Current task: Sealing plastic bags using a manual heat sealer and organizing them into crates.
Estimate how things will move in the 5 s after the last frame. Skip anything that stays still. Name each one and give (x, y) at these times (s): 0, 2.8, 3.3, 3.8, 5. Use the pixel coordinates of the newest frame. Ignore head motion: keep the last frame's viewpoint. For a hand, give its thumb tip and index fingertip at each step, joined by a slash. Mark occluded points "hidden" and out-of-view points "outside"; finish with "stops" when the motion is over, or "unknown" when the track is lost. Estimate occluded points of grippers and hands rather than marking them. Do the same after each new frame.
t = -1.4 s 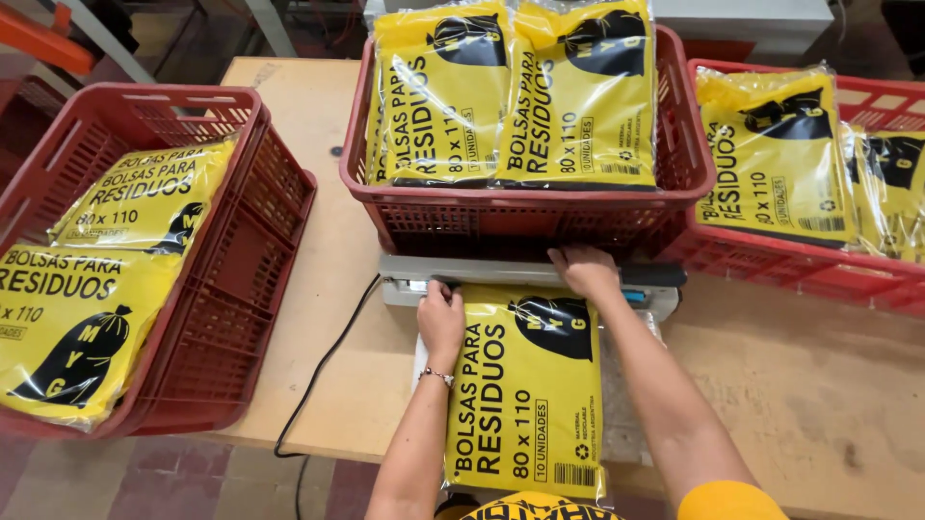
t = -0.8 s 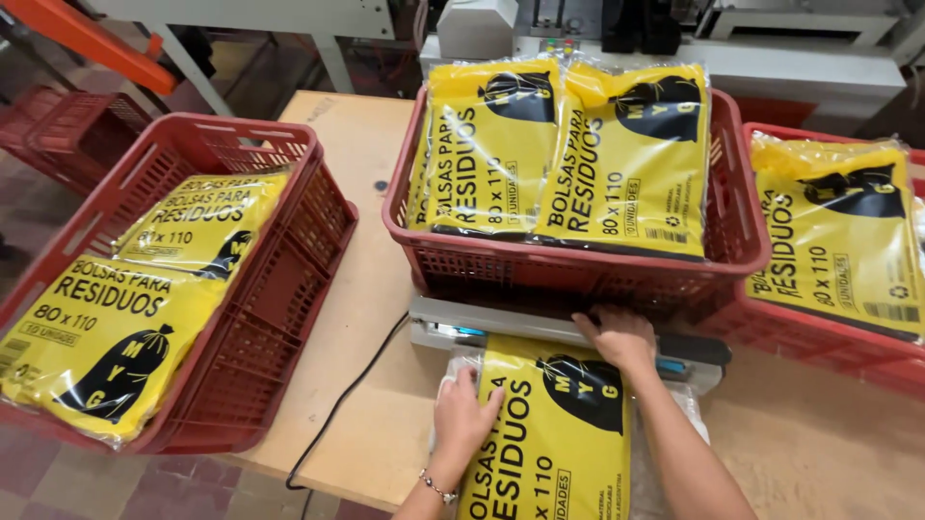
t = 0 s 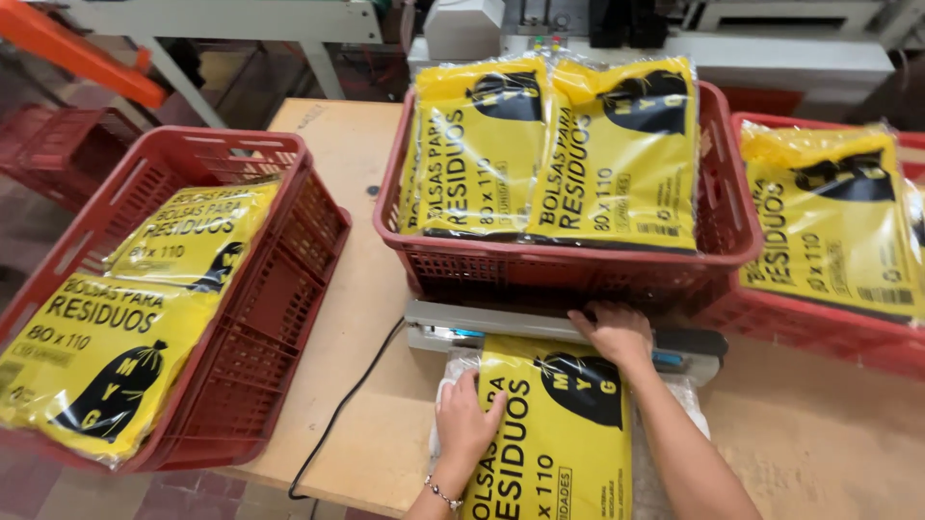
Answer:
heat sealer with grey lever: (561, 328) (585, 310) stops
yellow pack of waste bags: (95, 358) (95, 358) (113, 328) (17, 292) (567, 467)
left hand: (505, 391)/(478, 372) (191, 310)/(197, 303) (212, 278)/(216, 270) outside (499, 355)/(496, 356)

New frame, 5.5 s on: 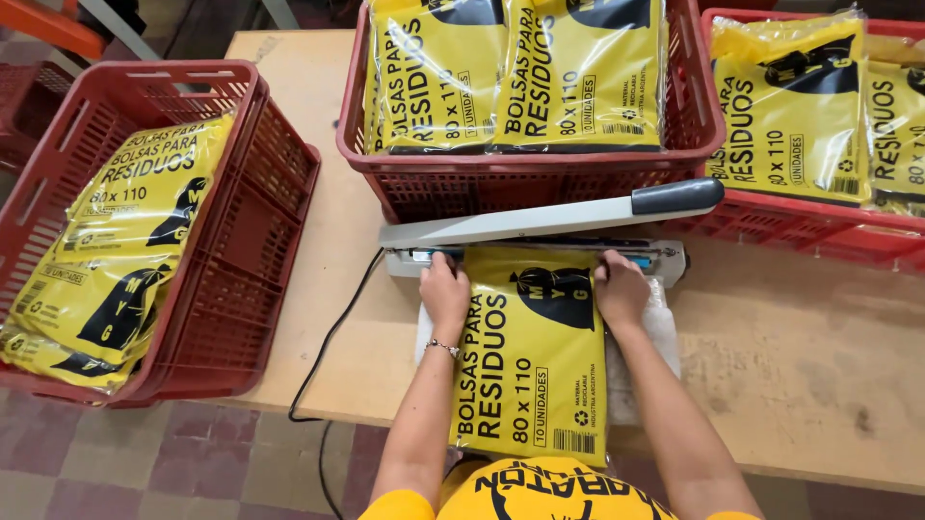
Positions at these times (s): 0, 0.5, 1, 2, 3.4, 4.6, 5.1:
heat sealer with grey lever: (546, 222) (543, 221) (533, 244) (538, 243) (552, 222) stops
yellow pack of waste bags: (532, 355) (529, 356) (528, 355) (532, 329) (563, 353) hidden hidden
left hand: (460, 270)/(451, 268) (460, 268)/(450, 268) (459, 264)/(451, 266) (488, 289)/(458, 271) (512, 311)/(506, 302) (425, 367)/(425, 361) (209, 269)/(196, 261)
right hand: (599, 267)/(601, 262) (552, 197)/(558, 199) (544, 216)/(567, 228) (536, 224)/(557, 219) (610, 371)/(614, 358) unknown

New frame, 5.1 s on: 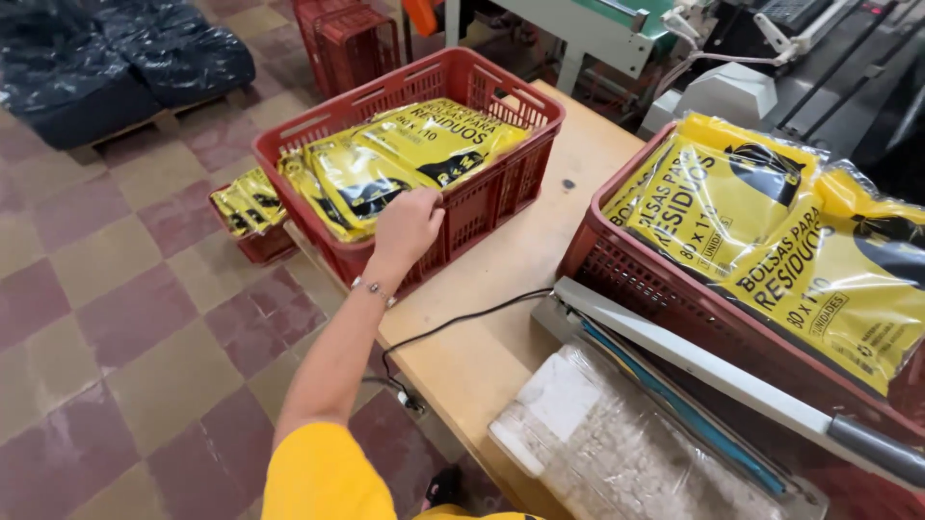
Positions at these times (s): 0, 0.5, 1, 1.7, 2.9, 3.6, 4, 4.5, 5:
heat sealer with grey lever: (730, 378) (730, 378) (730, 378) (730, 378) (730, 378) (690, 381) (674, 385) stops
yellow pack of waste bags: (426, 147) (431, 143) (576, 122) (650, 460) (600, 476) (599, 474) (608, 473) (616, 472) (619, 472)
left hand: (444, 213)/(441, 201) (449, 130)/(441, 148) (566, 103)/(570, 130) (620, 395)/(612, 365) (592, 351)/(582, 353) (598, 349)/(587, 352) (606, 367)/(591, 366) (603, 401)/(584, 374) (607, 412)/(584, 373)
right hand: (911, 475)/(888, 465) (663, 467)/(651, 458) (525, 305)/(607, 256) (680, 487)/(690, 492) (716, 462)/(720, 459) (713, 372)/(721, 393) (697, 380)/(708, 391) stops

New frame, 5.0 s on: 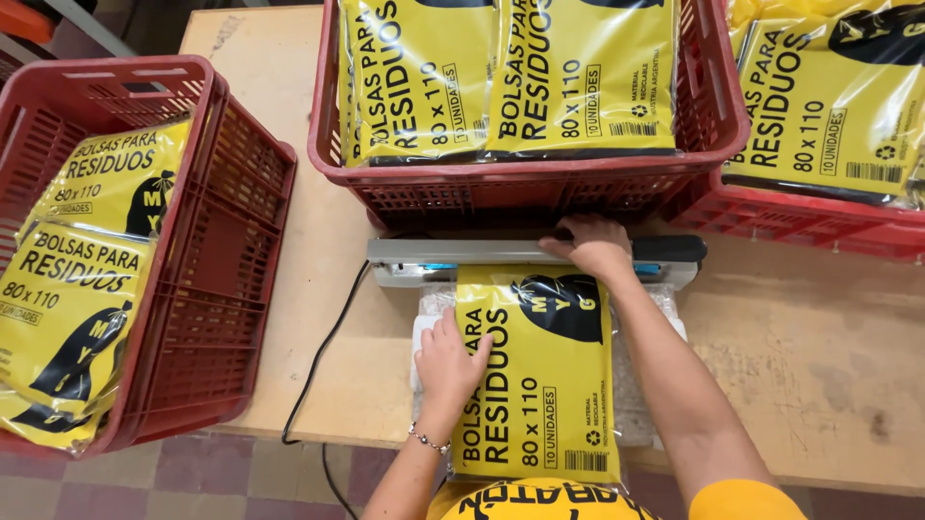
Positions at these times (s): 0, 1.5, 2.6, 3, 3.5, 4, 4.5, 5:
heat sealer with grey lever: (535, 253) (552, 242) stops
yellow pack of waste bags: (535, 373) (669, 483) hidden hidden hidden hidden hidden hidden
yellow pack of waste bags: (61, 315) (61, 315) (61, 315) (61, 315) (61, 315) (40, 329) outside (467, 378)
left hand: (491, 334)/(452, 313) (512, 320)/(519, 316) (425, 390)/(425, 389) (285, 390)/(280, 387) (89, 360)/(68, 365) (116, 371)/(79, 366) outside (542, 357)/(527, 355)
right hand: (540, 241)/(559, 232) (630, 401)/(639, 376) unknown

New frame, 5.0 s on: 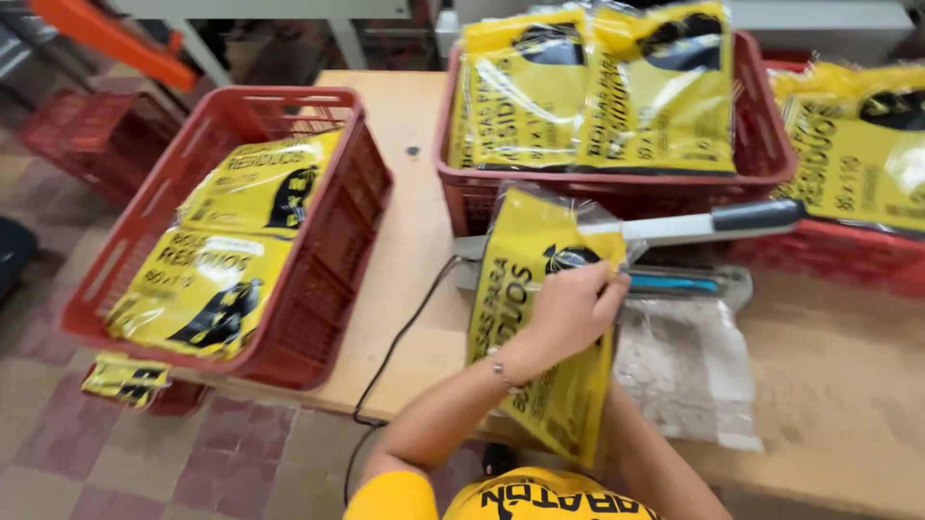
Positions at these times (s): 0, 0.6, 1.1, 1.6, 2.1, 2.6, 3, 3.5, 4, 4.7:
heat sealer with grey lever: (633, 233) (633, 233) (633, 233) (633, 233) (633, 233) (633, 233) (620, 239) (596, 264) stops
yellow pack of waste bags: (546, 325) (599, 373) (592, 384) (592, 381) (592, 377) (592, 375) (588, 375) (590, 371) (596, 365) (599, 358)
left hand: (622, 288)/(606, 293) (538, 309)/(531, 305) (523, 286)/(520, 290) (524, 282)/(521, 282) (522, 288)/(515, 284) (521, 287)/(512, 286) (520, 287)/(512, 287) (524, 285)/(516, 284) (546, 306)/(522, 287) (561, 337)/(527, 307)
right hand: (588, 301)/(554, 277) (698, 318)/(661, 321) (662, 290)/(658, 287) (658, 288)/(664, 284) (660, 293)/(662, 289) (659, 292)/(665, 288) (627, 219)/(631, 219) (601, 243)/(621, 251) (597, 252)/(615, 249) (595, 249)/(614, 247)

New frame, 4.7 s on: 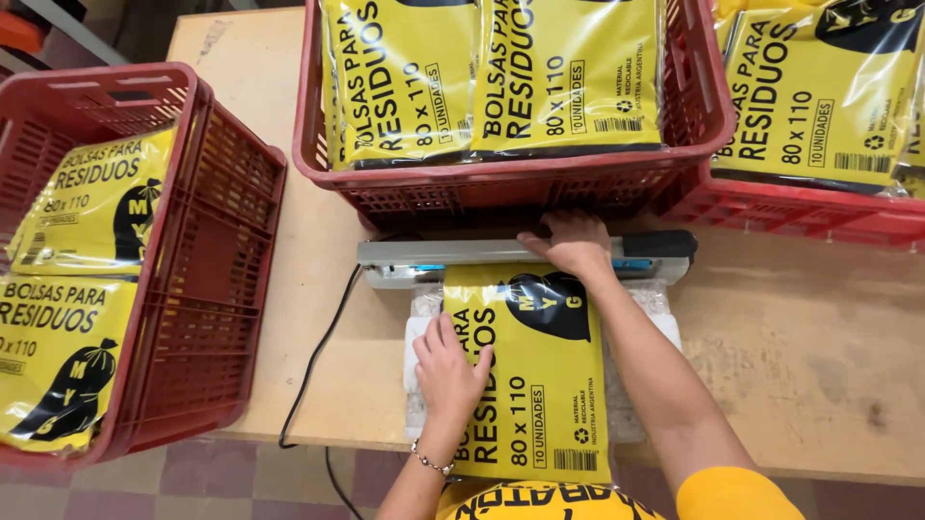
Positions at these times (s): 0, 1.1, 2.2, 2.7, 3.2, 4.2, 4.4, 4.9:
heat sealer with grey lever: (523, 253) (539, 238) stops
yellow pack of waste bags: (526, 373) (541, 377) (832, 127) stops
yellow pack of waste bags: (90, 209) (90, 209) (90, 209) (90, 209) (86, 215) (371, 451) (486, 411) (534, 407)
left hand: (488, 347)/(448, 317) (485, 360)/(475, 356) (415, 401)/(393, 377) (150, 285)/(150, 271) (140, 234)/(149, 235) (369, 476)/(391, 428) (420, 385)/(351, 335) (471, 343)/(478, 325)
right hand: (520, 237)/(546, 225) (596, 386)/(621, 348) unknown

